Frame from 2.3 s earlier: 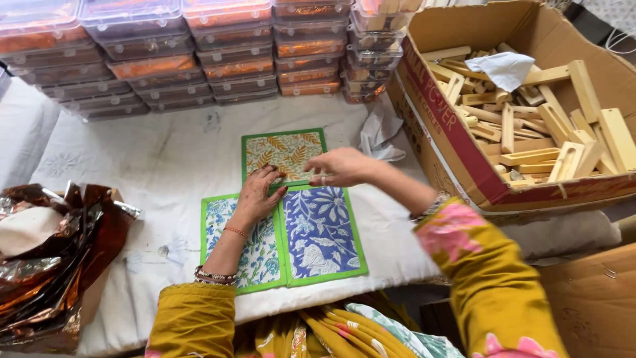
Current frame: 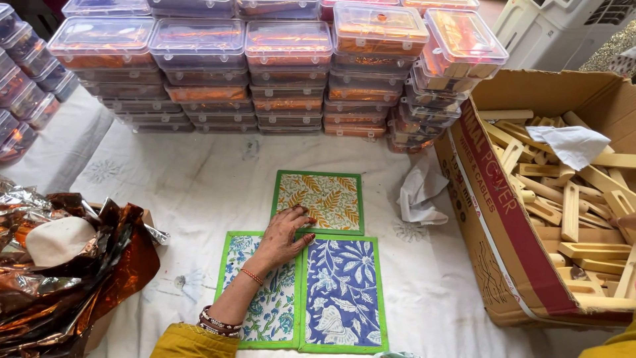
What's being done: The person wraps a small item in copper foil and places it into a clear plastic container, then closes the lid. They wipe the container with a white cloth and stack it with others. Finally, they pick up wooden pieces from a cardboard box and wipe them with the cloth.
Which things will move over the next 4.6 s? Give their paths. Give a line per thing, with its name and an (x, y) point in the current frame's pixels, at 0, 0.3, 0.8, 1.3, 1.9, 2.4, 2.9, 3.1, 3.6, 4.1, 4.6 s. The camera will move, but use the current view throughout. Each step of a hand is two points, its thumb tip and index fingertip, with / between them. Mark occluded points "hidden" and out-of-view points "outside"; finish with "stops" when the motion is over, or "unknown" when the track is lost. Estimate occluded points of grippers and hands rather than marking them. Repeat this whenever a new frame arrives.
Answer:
slotted wooden piece: hidden hidden hidden (563, 211) (566, 191) (553, 180) (573, 197) (572, 182) (585, 186) hidden hidden
slotted wooden piece: hidden hidden hidden hidden (616, 214) (585, 205) (594, 194) (595, 183) (595, 154) hidden hidden

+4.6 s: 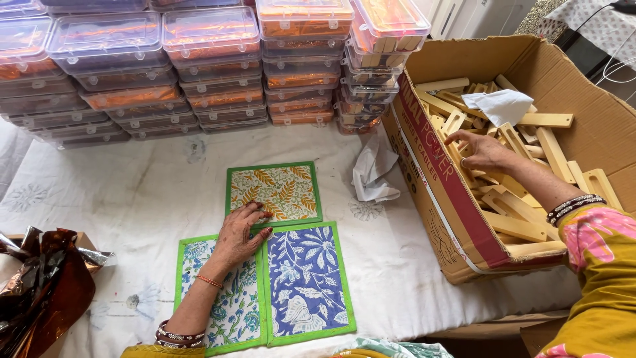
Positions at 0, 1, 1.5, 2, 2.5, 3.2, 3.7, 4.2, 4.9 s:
white wiping cloth: (374, 171) (374, 171) (374, 171) (374, 171) (365, 158) (289, 177) (316, 185) (269, 230) (255, 212)
slotted wooden piece: hidden (377, 167) (314, 198) (278, 196) (281, 194) (280, 202) (272, 193) (271, 200) (276, 195)
slotted wooden piece: hidden (394, 188) (256, 227) (268, 225) (269, 223) (273, 226) (269, 222) (243, 225) (245, 223)
left hand: (269, 231)/(268, 215) (263, 231)/(261, 212) (222, 203)/(236, 192) (262, 223)/(254, 203) (258, 213)/(253, 196) (261, 219)/(258, 204) (245, 208)/(244, 196) (286, 244)/(273, 209) (265, 217)/(268, 206)
right hand: (463, 167)/(447, 141) (391, 186)/(372, 175) (270, 227)/(239, 226) (328, 179)/(340, 158) (367, 174)/(364, 164) (303, 188)/(303, 176) (320, 202)/(323, 181) (276, 223)/(280, 216) (275, 221)/(257, 208)

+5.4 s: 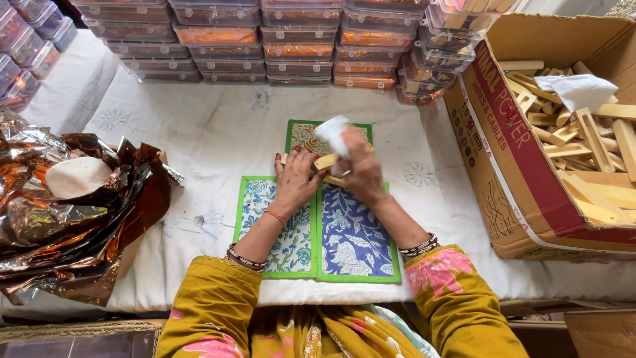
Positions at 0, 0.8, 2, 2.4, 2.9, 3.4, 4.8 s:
white wiping cloth: (334, 134) (335, 149) (360, 137) (321, 162) (338, 147) (350, 148) (358, 142)
slotted wooden piece: (336, 157) (323, 144) (325, 145) (330, 143) (322, 148) (327, 144) (337, 156)
slotted wooden piece: (316, 173) (325, 174) (326, 163) (317, 172) (324, 165) (327, 161) (339, 163)
left hand: (325, 173)/(315, 158) (318, 161)/(300, 135) (314, 176)/(307, 160) (320, 181)/(313, 139) (318, 176)/(313, 136) (320, 177)/(314, 148) (323, 171)/(316, 156)
right hand: (344, 153)/(347, 131) (355, 153)/(350, 143) (360, 146)/(367, 125) (328, 169)/(326, 159) (348, 154)/(344, 144) (364, 159)/(350, 146) (370, 148)/(359, 141)

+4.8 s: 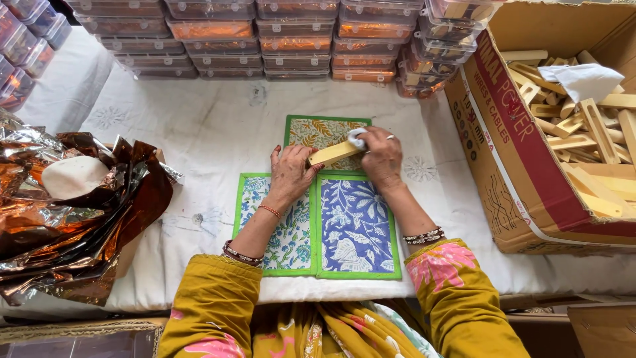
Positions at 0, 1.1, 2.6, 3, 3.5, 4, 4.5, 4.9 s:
white wiping cloth: (357, 137) (371, 133) (371, 140) (323, 165) (365, 135) (360, 139) (323, 161) (363, 136)
slotted wooden piece: (336, 151) (337, 150) (314, 137) stops
left hand: (322, 167)/(315, 152) (325, 167)/(316, 158) (320, 173)/(301, 153) (327, 176)/(315, 166) (321, 163)/(316, 161) (322, 171)/(314, 164) (317, 175)/(308, 150) (317, 166)/(312, 156)
right hand: (369, 143)/(359, 136) (385, 149)/(375, 132) (384, 151)/(373, 137) (338, 164)/(328, 154) (375, 145)/(367, 132) (370, 144)/(361, 137) (339, 164)/(327, 156) (373, 144)/(365, 133)

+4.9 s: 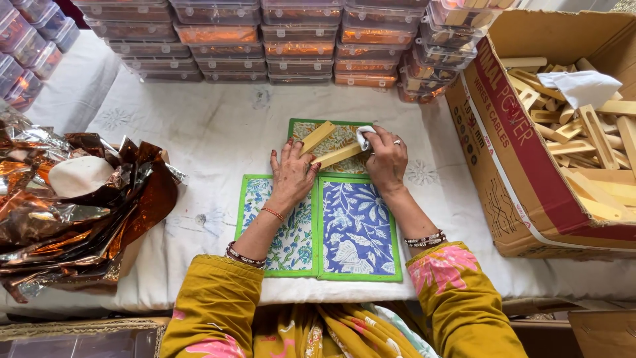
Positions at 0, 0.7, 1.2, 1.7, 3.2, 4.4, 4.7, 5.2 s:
white wiping cloth: (364, 137) (374, 138) (379, 133) (359, 141) (331, 155) (352, 149) (362, 144) (367, 138)
slotted wooden piece: (315, 137) (315, 137) (326, 136) (332, 149) (322, 140) (322, 140) (321, 144) (330, 150)
left hand: (318, 166)/(313, 156) (312, 160)/(309, 154) (306, 151)/(304, 131) (319, 162)/(318, 136) (318, 171)/(313, 157) (325, 177)/(314, 164) (315, 161)/(308, 149) (310, 154)/(310, 142)
right hand: (374, 145)/(366, 133) (381, 145)/(374, 135) (387, 144)/(379, 128) (370, 146)/(360, 137) (342, 156)/(334, 150) (357, 152)/(354, 149) (375, 152)/(364, 139) (375, 147)/(368, 135)

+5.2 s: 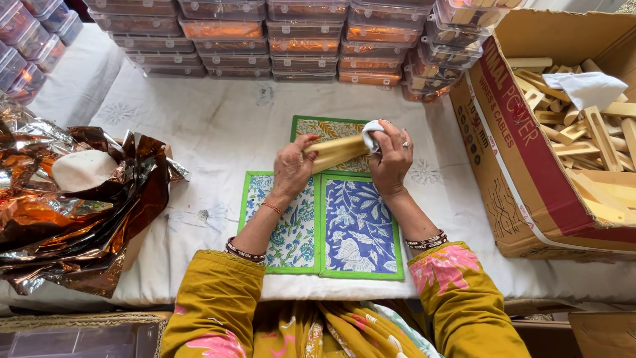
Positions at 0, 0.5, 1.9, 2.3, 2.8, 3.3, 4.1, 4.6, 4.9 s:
white wiping cloth: (372, 134) (357, 148) (345, 155) (375, 138) (361, 144) (391, 141) (401, 119) stops
slotted wooden piece: (334, 146) (338, 154) (325, 156) (340, 151) (335, 149) (338, 146) (316, 124) (325, 154) (320, 142)
slotted wooden piece: (339, 157) (340, 163) (329, 164) (344, 158) (339, 158) (348, 154) (364, 119) (339, 141) (352, 132)
left hand: (313, 150)/(314, 138) (325, 160)/(326, 147) (329, 161)/(318, 158) (326, 156)/(316, 159) (326, 162)/(317, 152) (329, 172)/(320, 149) (303, 144)/(295, 127) (319, 169)/(304, 129) (307, 155)/(303, 126)
right hand: (379, 143)/(373, 131) (366, 150)/(358, 146) (351, 158)/(343, 155) (381, 140)/(377, 136) (364, 146)/(360, 141) (399, 146)/(392, 137) (370, 139)/(379, 130) (357, 156)/(358, 138) (364, 149)/(371, 134)

